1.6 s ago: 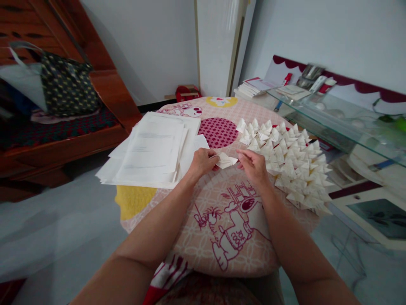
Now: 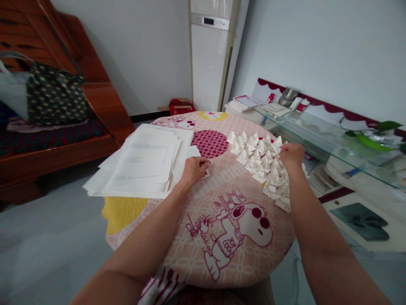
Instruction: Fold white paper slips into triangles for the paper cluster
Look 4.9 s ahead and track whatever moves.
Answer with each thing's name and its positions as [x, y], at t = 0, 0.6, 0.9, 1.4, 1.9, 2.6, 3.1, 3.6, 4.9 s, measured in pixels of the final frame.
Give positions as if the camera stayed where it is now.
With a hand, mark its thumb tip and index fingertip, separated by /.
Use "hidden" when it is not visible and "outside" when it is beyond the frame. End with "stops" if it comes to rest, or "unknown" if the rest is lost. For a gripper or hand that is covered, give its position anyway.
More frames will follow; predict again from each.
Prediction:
white paper slip with printed text: [196, 158] [199, 167] [196, 167] [196, 162] [195, 160] [197, 159] [215, 167] [218, 180] [215, 182]
left hand: [207, 164]/[211, 165] [202, 159]/[205, 160] [195, 160]/[197, 158] [196, 179]/[204, 170] [197, 182]/[210, 171] [190, 168]/[195, 151] [207, 174]/[216, 169] [208, 178]/[207, 180] [200, 180]/[196, 184]
right hand: [282, 151]/[276, 150] [267, 151]/[263, 151] [221, 170]/[218, 169] [218, 174]/[214, 173] [218, 174]/[214, 174] [219, 175]/[215, 173] [224, 175]/[226, 178] [231, 186]/[234, 186] [228, 181]/[233, 187]

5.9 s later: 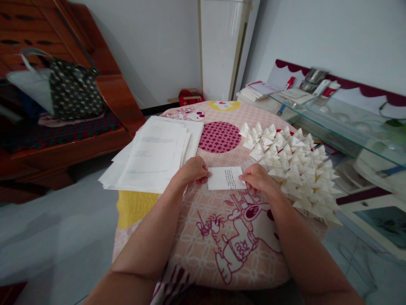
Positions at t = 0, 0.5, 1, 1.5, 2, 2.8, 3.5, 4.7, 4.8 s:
white paper slip with printed text: [226, 178] [226, 177] [226, 177] [227, 176] [231, 174] [230, 168] [233, 174] [223, 173] [223, 173]
left hand: [209, 176]/[207, 179] [209, 175]/[207, 179] [208, 175]/[207, 179] [207, 170]/[214, 166] [220, 177]/[229, 173] [222, 182]/[229, 175] [223, 182]/[230, 173] [206, 173]/[219, 170] [206, 173]/[219, 170]
right hand: [240, 178]/[245, 184] [240, 176]/[245, 184] [240, 176]/[245, 184] [239, 176]/[244, 183] [239, 174]/[244, 179] [230, 183]/[228, 184] [252, 177]/[247, 176] [223, 184]/[224, 182] [222, 185]/[223, 182]

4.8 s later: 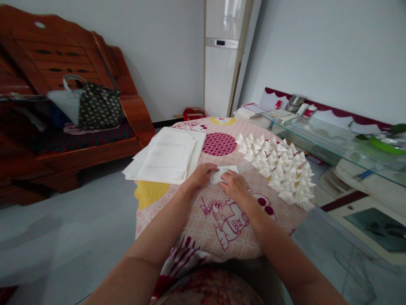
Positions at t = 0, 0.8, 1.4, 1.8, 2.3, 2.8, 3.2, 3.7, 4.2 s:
left hand: [207, 173]/[218, 171] [209, 172]/[219, 170] [213, 177]/[223, 170] [217, 178]/[224, 178] [216, 175]/[213, 178] [214, 173]/[213, 166] stops
right hand: [221, 182]/[221, 180] [219, 183]/[216, 185] [232, 176]/[227, 176] [235, 177]/[230, 176] [231, 176]/[232, 179] [230, 173]/[229, 172] stops

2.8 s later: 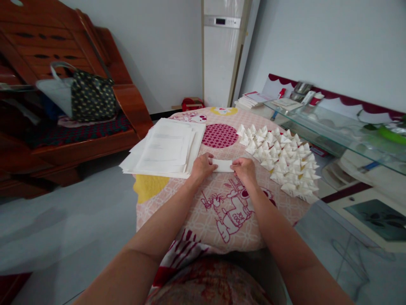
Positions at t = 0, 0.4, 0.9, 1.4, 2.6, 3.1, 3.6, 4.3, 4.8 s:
left hand: [214, 166]/[213, 158] [215, 166]/[212, 158] [215, 166]/[212, 158] [215, 166]/[212, 158] [220, 169]/[224, 164] [219, 171]/[224, 165] [211, 172]/[224, 166] [216, 169]/[223, 158] [217, 170]/[225, 157]

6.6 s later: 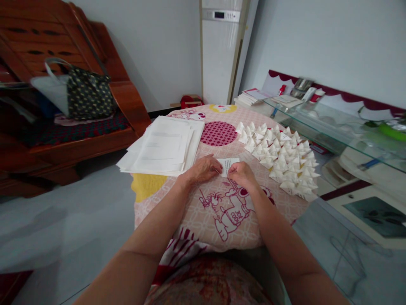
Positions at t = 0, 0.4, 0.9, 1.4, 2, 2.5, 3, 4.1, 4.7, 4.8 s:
left hand: [216, 172]/[221, 176] [218, 170]/[222, 172] [223, 164]/[221, 165] [221, 164]/[221, 166] [221, 165]/[221, 166] [220, 165]/[220, 166] [222, 166]/[220, 166] [212, 162]/[222, 162] [217, 165]/[224, 167] [217, 166]/[224, 167]
right hand: [230, 175]/[227, 175] [230, 176]/[227, 175] [230, 177]/[227, 178] [230, 177]/[227, 177] [230, 177]/[227, 178] [231, 177]/[227, 177] [230, 175]/[223, 167] [230, 176]/[224, 169] [228, 175]/[220, 172] [226, 176]/[221, 173]

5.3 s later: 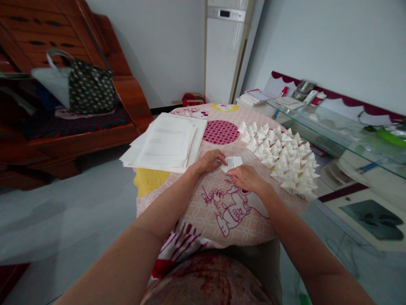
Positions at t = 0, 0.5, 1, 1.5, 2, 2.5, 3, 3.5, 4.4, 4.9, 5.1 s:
left hand: [219, 163]/[226, 165] [223, 169]/[225, 172] [223, 175]/[229, 177] [223, 176]/[229, 179] [221, 175]/[231, 172] [222, 176]/[231, 175] stops
right hand: [233, 177]/[228, 180] [233, 175]/[233, 174] [239, 174]/[237, 176] [235, 163]/[234, 167] [230, 164]/[228, 167] [230, 163]/[229, 167] [230, 163]/[228, 166] [230, 163]/[228, 165] [237, 160]/[235, 162] [237, 167]/[236, 165] [240, 164]/[238, 164]

